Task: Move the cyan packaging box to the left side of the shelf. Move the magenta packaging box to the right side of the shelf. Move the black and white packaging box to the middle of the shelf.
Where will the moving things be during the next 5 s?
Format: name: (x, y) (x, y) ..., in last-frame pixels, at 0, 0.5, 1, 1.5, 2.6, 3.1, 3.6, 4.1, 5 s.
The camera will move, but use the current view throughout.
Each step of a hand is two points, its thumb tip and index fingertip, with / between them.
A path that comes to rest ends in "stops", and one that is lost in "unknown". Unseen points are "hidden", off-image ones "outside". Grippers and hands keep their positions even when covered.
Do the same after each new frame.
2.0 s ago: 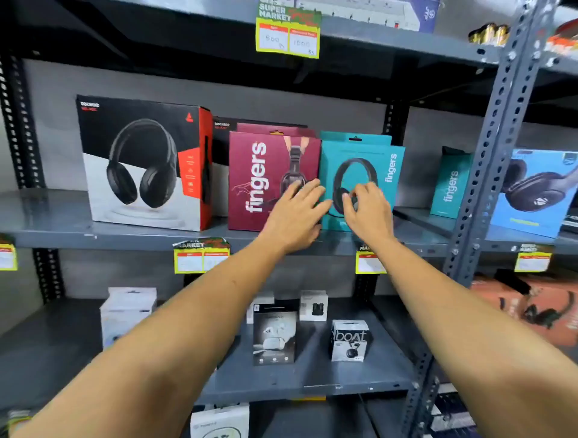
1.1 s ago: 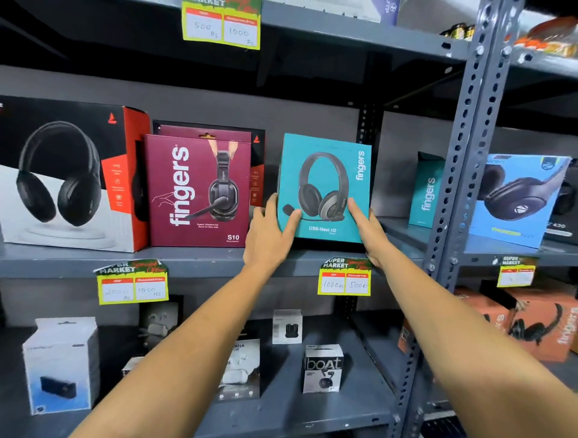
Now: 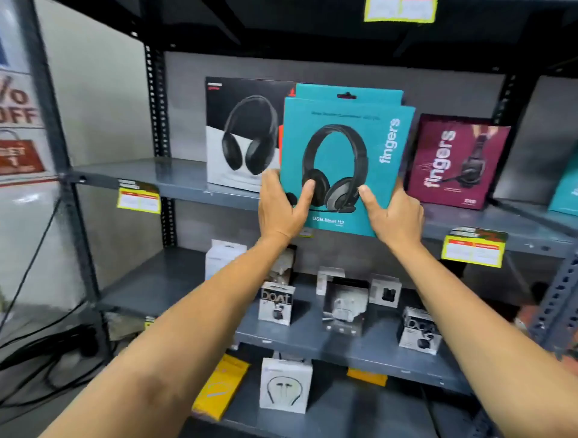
cyan Fingers headset box: (343, 163) (147, 119) (155, 133) stops
magenta Fingers headset box: (346, 154) (346, 154) (346, 154) (346, 154) (364, 157) (366, 154) (459, 162) (463, 166) (471, 168)
left hand: (311, 180)/(287, 179) (130, 141)/(110, 142) (133, 147)/(109, 145) (288, 193)/(284, 178) (335, 173)/(319, 162) (338, 174)/(319, 159) (429, 187)/(407, 182) (434, 191)/(411, 184) (245, 162)/(205, 145)
right hand: (363, 184)/(378, 179) (168, 145)/(193, 142) (173, 161)/(189, 161) (342, 180)/(351, 193) (380, 171)/(386, 173) (388, 165)/(386, 175) (483, 176)/(489, 174) (491, 183)/(500, 190) (281, 162)/(311, 148)

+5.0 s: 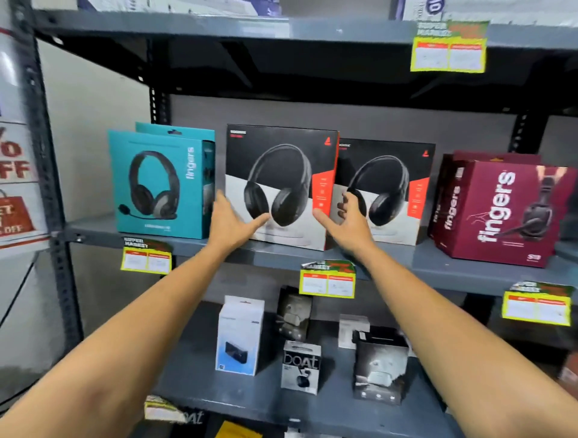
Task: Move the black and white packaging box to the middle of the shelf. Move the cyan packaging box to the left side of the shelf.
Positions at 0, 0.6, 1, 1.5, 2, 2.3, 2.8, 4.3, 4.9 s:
cyan Fingers headset box: (161, 183) (161, 183) (161, 183) (161, 183) (161, 183) (161, 183) (161, 183) (263, 190) (260, 191)
black and white Rockerz headphone box: (280, 187) (289, 183) (296, 178) (383, 187) (392, 194) stops
left hand: (271, 214)/(222, 194) (264, 210)/(236, 191) (272, 216)/(239, 190) (350, 224)/(323, 202) (345, 225)/(327, 218) (267, 236)/(260, 241) (170, 231)/(106, 186) (246, 223)/(239, 206) (241, 226)/(226, 211)
right hand: (313, 213)/(339, 195) (330, 206)/(328, 208) (337, 209)/(337, 201) (424, 210)/(424, 200) (432, 227)/(446, 230) (387, 250)/(413, 262) (203, 224)/(222, 224) (271, 207)/(288, 209) (268, 209)/(290, 214)

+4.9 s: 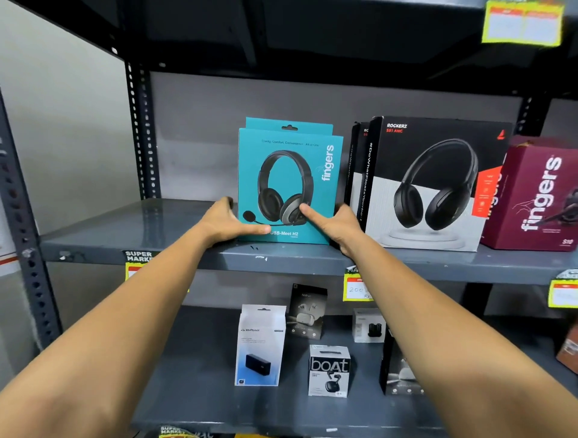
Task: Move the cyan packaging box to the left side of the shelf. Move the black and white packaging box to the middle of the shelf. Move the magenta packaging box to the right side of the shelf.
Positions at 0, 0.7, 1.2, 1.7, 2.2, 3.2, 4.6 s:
cyan Fingers headset box: (288, 184) (270, 182) stops
black and white Rockerz headphone box: (435, 184) (431, 184) (418, 181) stops
left hand: (270, 227)/(241, 208) (405, 245)/(374, 216) (409, 232)/(359, 210) (402, 234)/(358, 211) (395, 233)/(354, 209) (388, 235)/(354, 242) (559, 233)/(498, 213)
right hand: (299, 206)/(317, 209) (455, 236)/(492, 224) (440, 217)/(440, 211) (437, 222)/(441, 213) (439, 224)/(440, 219) (456, 246)/(466, 235) (551, 219)/(546, 212)

